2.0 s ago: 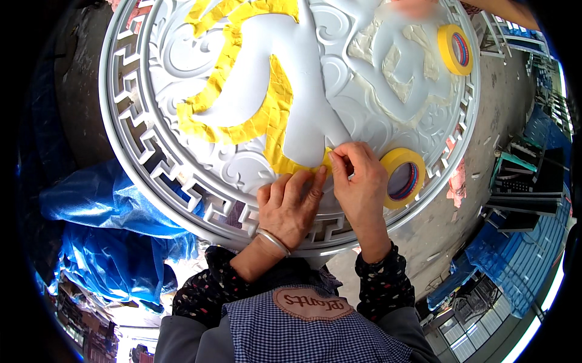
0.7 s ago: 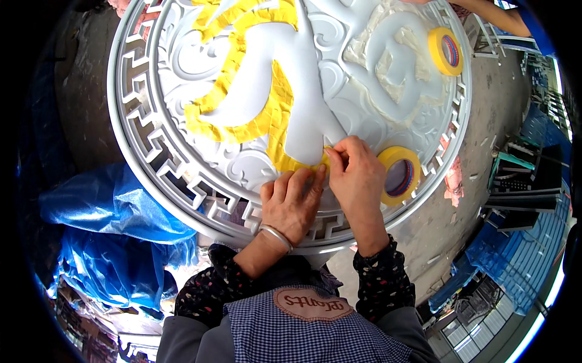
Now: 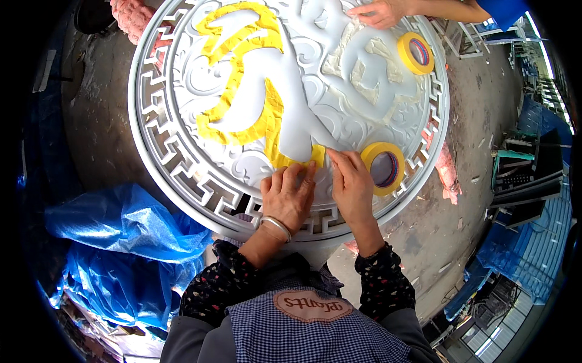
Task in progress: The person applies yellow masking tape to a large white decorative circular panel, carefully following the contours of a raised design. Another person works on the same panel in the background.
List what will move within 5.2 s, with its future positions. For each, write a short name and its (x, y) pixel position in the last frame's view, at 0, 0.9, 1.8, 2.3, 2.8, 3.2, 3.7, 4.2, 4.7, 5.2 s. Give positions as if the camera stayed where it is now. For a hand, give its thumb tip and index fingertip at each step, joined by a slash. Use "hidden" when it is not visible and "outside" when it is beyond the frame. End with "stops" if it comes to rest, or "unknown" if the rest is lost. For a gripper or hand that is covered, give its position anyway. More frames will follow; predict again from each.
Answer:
left hand: (309, 189)/(315, 162) (310, 166)/(314, 149) (307, 147)/(305, 143) (308, 147)/(306, 142) (310, 150)/(305, 135) (301, 166)/(311, 143) (307, 168)/(312, 140) (304, 166)/(310, 142) (324, 248)/(327, 226) (304, 245)/(310, 235)
right hand: (334, 166)/(330, 152) (322, 150)/(325, 147) (323, 163)/(325, 153) (325, 171)/(323, 161) (338, 236)/(337, 231) (322, 260)/(325, 257) (328, 260)/(332, 258) (327, 259)/(330, 257) (333, 243)/(334, 239) (365, 216)/(376, 195)

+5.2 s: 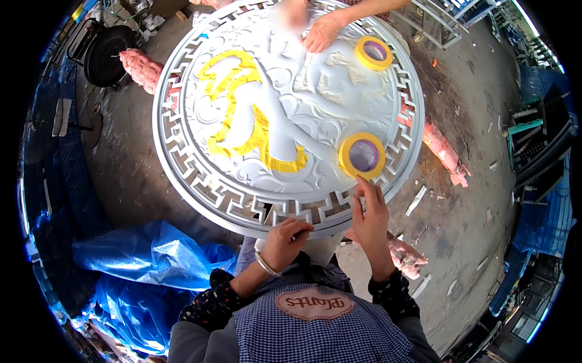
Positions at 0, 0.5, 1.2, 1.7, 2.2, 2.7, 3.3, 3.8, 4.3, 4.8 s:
yellow masking tape roll: (362, 156) (364, 162) (335, 235) (350, 279) (309, 303) (321, 275) (379, 237) (394, 230) (364, 223) (348, 227)
left hand: (306, 235)/(310, 225) (283, 228)/(284, 207) (261, 260)/(262, 247) (249, 248)/(251, 235) (266, 233)/(267, 229) (261, 228)/(256, 220) (266, 250)/(249, 231) (269, 245)/(263, 234) (350, 246)/(338, 223) (333, 245)/(330, 244)
right hand: (356, 200)/(359, 177) (359, 182)/(367, 154) (339, 250)/(349, 212) (356, 287)/(372, 263) (320, 313)/(336, 290) (322, 284)/(329, 258) (374, 243)/(370, 216) (379, 240)/(383, 207) (357, 246)/(357, 207) (348, 238)/(338, 225)

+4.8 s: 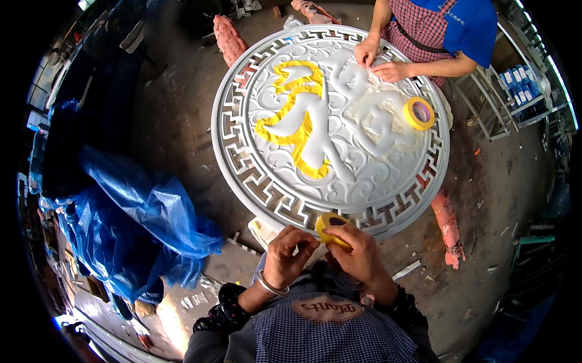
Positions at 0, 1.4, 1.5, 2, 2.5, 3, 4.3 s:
yellow masking tape roll: (335, 231) (388, 176) (389, 173) (387, 166) stops
small piece of yellow tape: hidden (311, 198) (315, 196) (317, 191) (319, 192) (321, 201) (326, 186)
left hand: (315, 245)/(314, 242) (307, 200)/(306, 195) (313, 200)/(312, 192) (315, 197)/(313, 187) (317, 199)/(312, 186) (320, 201)/(318, 198) (326, 195)/(315, 168)
right hand: (331, 244)/(328, 228) (376, 191)/(373, 182) (379, 188)/(374, 177) (377, 184)/(383, 161) (324, 189)/(327, 190) (323, 197)/(326, 194) (329, 192)/(327, 180)

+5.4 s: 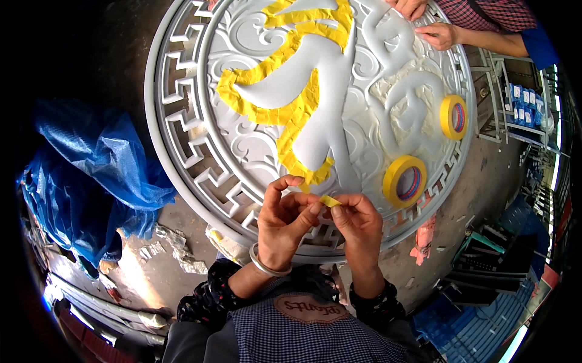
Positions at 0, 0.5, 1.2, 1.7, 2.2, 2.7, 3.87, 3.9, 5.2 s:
small piece of yellow tape: (330, 201) (329, 163) stops
left hand: (317, 208)/(298, 178) (316, 222)/(320, 213) (318, 211)/(321, 204) (318, 208)/(321, 202) stops
right hand: (334, 207)/(333, 202) (338, 164)/(341, 162) (337, 156)/(338, 154) (338, 155)/(340, 152) (336, 155)/(342, 153) (336, 157)/(344, 154) (337, 157)/(344, 153) (337, 157)/(344, 153) (341, 151)/(349, 146)

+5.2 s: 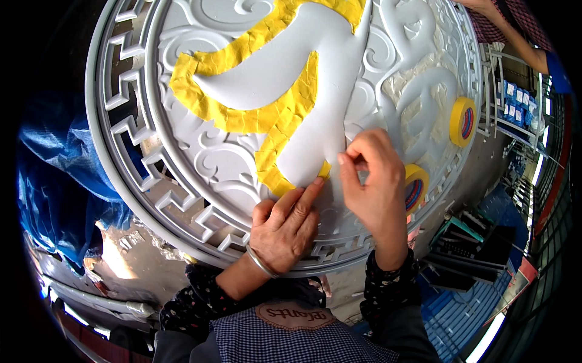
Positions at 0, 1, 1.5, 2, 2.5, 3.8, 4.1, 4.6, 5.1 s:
small piece of yellow tape: hidden hidden hidden hidden (326, 243) (316, 236) (316, 236) (324, 234) (326, 259)
left hand: (306, 218)/(310, 214) (306, 217)/(310, 211) (307, 220)/(308, 216) (315, 267)/(317, 255) (290, 205)/(317, 178) (279, 200)/(321, 175) (280, 197)/(321, 171) (293, 175)/(317, 140) (322, 264)/(320, 255)
right hand: (339, 161)/(350, 157) (341, 193)/(330, 157) (337, 220)/(343, 198) (317, 261)/(316, 255) (331, 241)/(328, 239) (318, 237)/(320, 235) (318, 238)/(320, 236) (328, 232)/(327, 230) (328, 262)/(331, 254)

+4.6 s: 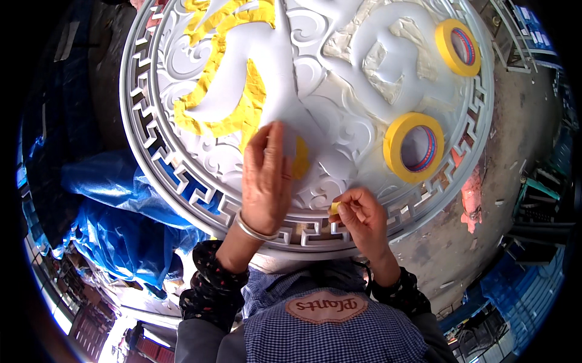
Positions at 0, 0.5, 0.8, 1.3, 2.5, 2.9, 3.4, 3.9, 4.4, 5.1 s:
small piece of yellow tape: (335, 209) (323, 229) (315, 232) (321, 242) (324, 213) (321, 210) (318, 207) (320, 205) (320, 210) (326, 222)
left hand: (283, 158)/(283, 122) (320, 235)/(317, 225) (309, 232)/(303, 227) (309, 247)/(310, 237) (323, 230)/(320, 215) (321, 227)/(321, 218) (309, 212)/(313, 202) (310, 209)/(313, 201) (317, 214)/(315, 211) (320, 220)/(322, 220)
right hand: (336, 206)/(338, 204) (325, 232)/(328, 224) (328, 232)/(330, 220) (330, 234)/(313, 247) (329, 217)/(332, 220) (327, 216)/(331, 219) (321, 212)/(326, 204) (324, 209)/(326, 205) (325, 213)/(327, 203) (331, 222)/(332, 220)

